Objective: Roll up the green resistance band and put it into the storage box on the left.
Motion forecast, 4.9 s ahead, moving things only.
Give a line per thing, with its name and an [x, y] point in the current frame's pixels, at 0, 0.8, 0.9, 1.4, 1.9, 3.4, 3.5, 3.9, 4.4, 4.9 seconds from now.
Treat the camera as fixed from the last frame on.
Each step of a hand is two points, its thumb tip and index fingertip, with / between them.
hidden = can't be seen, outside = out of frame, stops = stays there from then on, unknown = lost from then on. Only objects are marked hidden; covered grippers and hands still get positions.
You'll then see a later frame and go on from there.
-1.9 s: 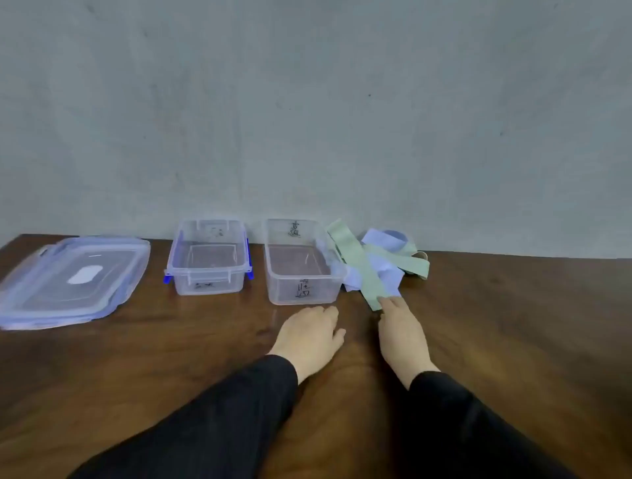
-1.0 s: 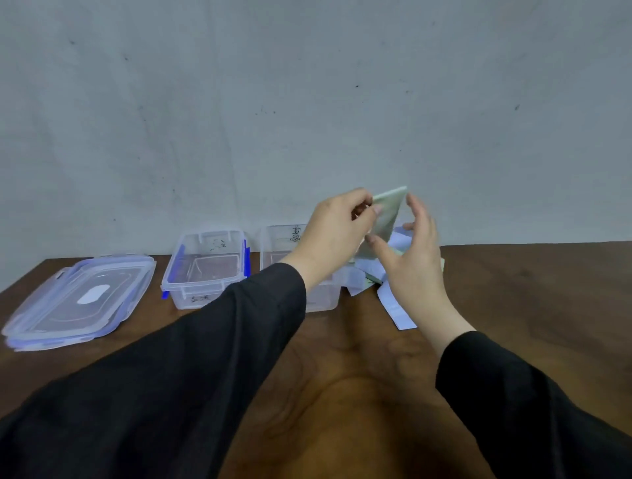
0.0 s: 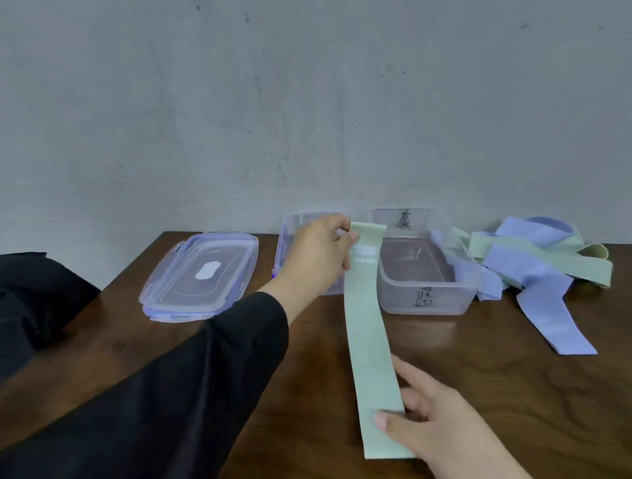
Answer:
green resistance band: [369, 341] [366, 346] [366, 345] [365, 340] [365, 341] [371, 350] [371, 351] [370, 349] [373, 358] [372, 359]
left hand: [353, 231]/[352, 241] [381, 452]/[370, 446] [384, 459]/[373, 441] [375, 436]/[367, 440] [377, 436]/[368, 433] unknown
right hand: [371, 414]/[371, 351] outside/[394, 467] [390, 475]/[391, 461] [385, 441]/[391, 450] [392, 452]/[378, 431] [391, 440]/[388, 443] [389, 435]/[381, 436] [391, 436]/[376, 419] [391, 447]/[384, 430] [390, 432]/[379, 422]

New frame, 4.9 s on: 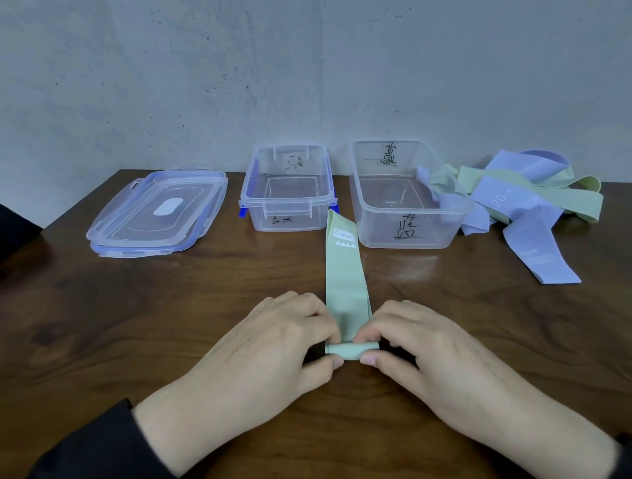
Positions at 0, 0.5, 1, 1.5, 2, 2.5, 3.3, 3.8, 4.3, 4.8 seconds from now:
green resistance band: [348, 291] [344, 292] [343, 295] [347, 297] [347, 295] [350, 298] [349, 307] [351, 309] stops
left hand: [347, 359]/[342, 350] [350, 360]/[344, 341] [351, 354]/[349, 331] [346, 341]/[347, 326] [343, 337]/[346, 326] [345, 336]/[349, 321] [345, 346]/[348, 320] [345, 346]/[346, 319] [343, 343]/[346, 315] [343, 341]/[346, 314]
right hand: [362, 357]/[351, 349] [363, 351]/[344, 344] [360, 351]/[349, 340] [358, 352]/[348, 333] [357, 349]/[347, 329] [357, 354]/[351, 331] [361, 344]/[349, 328] [363, 343]/[349, 326] stops

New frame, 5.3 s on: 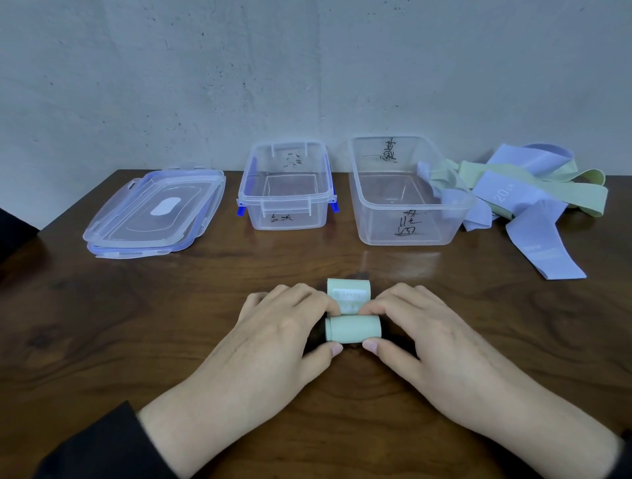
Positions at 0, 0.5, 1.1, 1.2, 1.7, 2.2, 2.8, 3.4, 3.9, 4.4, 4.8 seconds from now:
green resistance band: [352, 317] [353, 320] [354, 320] [353, 320] [353, 306] [354, 270] [351, 274] [336, 265] [280, 170] [264, 215] [268, 217]
left hand: [345, 342]/[346, 314] [346, 339]/[347, 309] [345, 327]/[351, 302] [344, 325]/[350, 300] [350, 310]/[354, 290] [346, 272]/[355, 238] [345, 278]/[359, 234] [326, 247]/[329, 270] [227, 182]/[237, 173] [238, 185]/[253, 183] [238, 184]/[253, 189]
right hand: [365, 344]/[352, 319] [366, 339]/[352, 314] [365, 337]/[354, 312] [365, 336]/[354, 315] [364, 306]/[352, 292] [346, 286]/[349, 265] [352, 283]/[348, 260] [346, 263]/[329, 262] [286, 169]/[303, 176] [255, 190]/[280, 195] [259, 202]/[281, 199]

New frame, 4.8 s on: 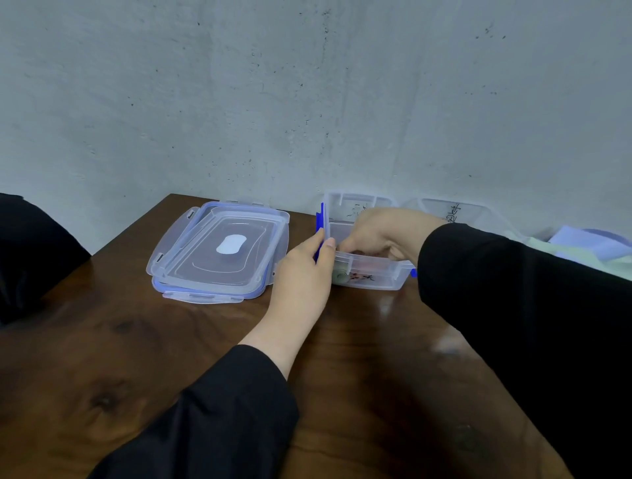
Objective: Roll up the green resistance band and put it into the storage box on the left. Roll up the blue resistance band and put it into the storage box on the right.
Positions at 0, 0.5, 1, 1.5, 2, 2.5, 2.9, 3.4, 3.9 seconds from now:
blue resistance band: [613, 307] [613, 307] [613, 307] outside outside [520, 366] [438, 330] [435, 342] [442, 350]
left hand: [328, 238]/[336, 243] [338, 229]/[337, 252] [574, 369]/[540, 397] [631, 391]/[616, 377] [628, 400]/outside [525, 340]/[561, 340] [459, 182]/[502, 160] [431, 238]/[467, 212] [445, 383]/[452, 366]
right hand: [335, 255]/[352, 253] [382, 210]/[389, 248] [589, 350]/[592, 369] outside outside [531, 372]/[526, 316] [470, 367]/[461, 365] [468, 373]/[468, 362] [472, 362]/[457, 313]

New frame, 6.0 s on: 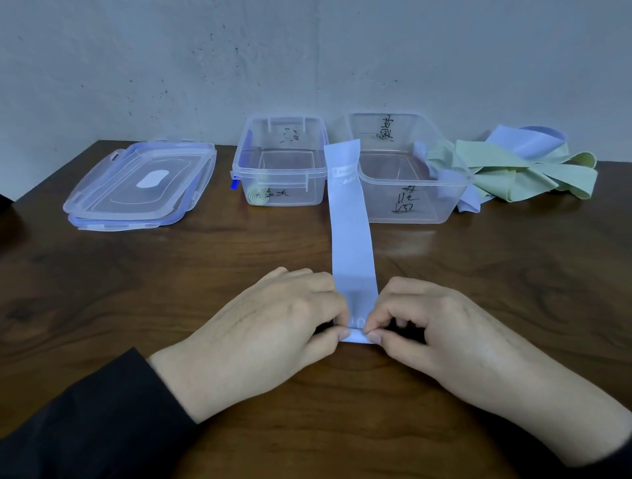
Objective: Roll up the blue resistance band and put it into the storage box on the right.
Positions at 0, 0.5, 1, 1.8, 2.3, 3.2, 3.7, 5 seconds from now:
blue resistance band: [353, 245] [350, 242] [351, 241] [349, 234] [345, 236] [344, 243] [342, 247] [340, 259]
right hand: [370, 338]/[372, 348] [368, 336]/[365, 338] [370, 326]/[358, 329] [364, 320]/[359, 315] [359, 325]/[355, 314] [360, 316]/[348, 312] [360, 318]/[350, 317] [355, 307]/[347, 298]

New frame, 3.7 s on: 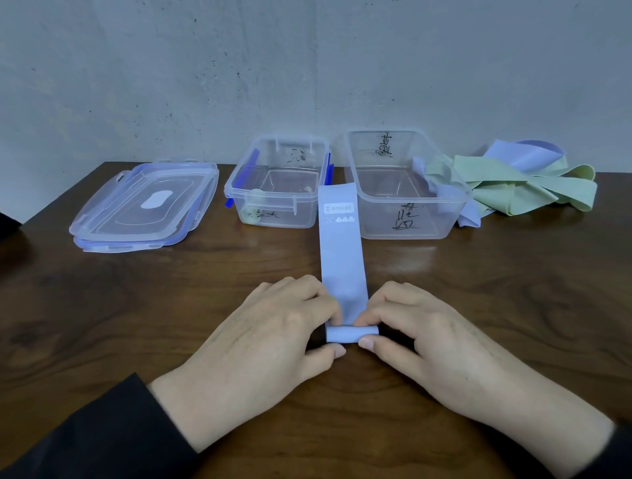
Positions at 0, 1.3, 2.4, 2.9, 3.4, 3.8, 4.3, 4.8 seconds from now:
blue resistance band: [343, 267] [341, 278] [346, 285] [346, 290] [346, 293] [346, 296] [346, 300] [347, 305]
left hand: [347, 346]/[340, 330] [337, 328]/[332, 319] [334, 318]/[334, 311] [334, 318]/[336, 307] [336, 314]/[337, 304] [335, 321]/[337, 305] [336, 317]/[338, 301] [340, 320]/[338, 298]
right hand: [362, 339]/[352, 337] [357, 327]/[348, 318] [354, 333]/[352, 317] [355, 334]/[353, 318] [359, 328]/[353, 314] [358, 335]/[358, 317] [358, 330]/[355, 315] [361, 326]/[356, 315]

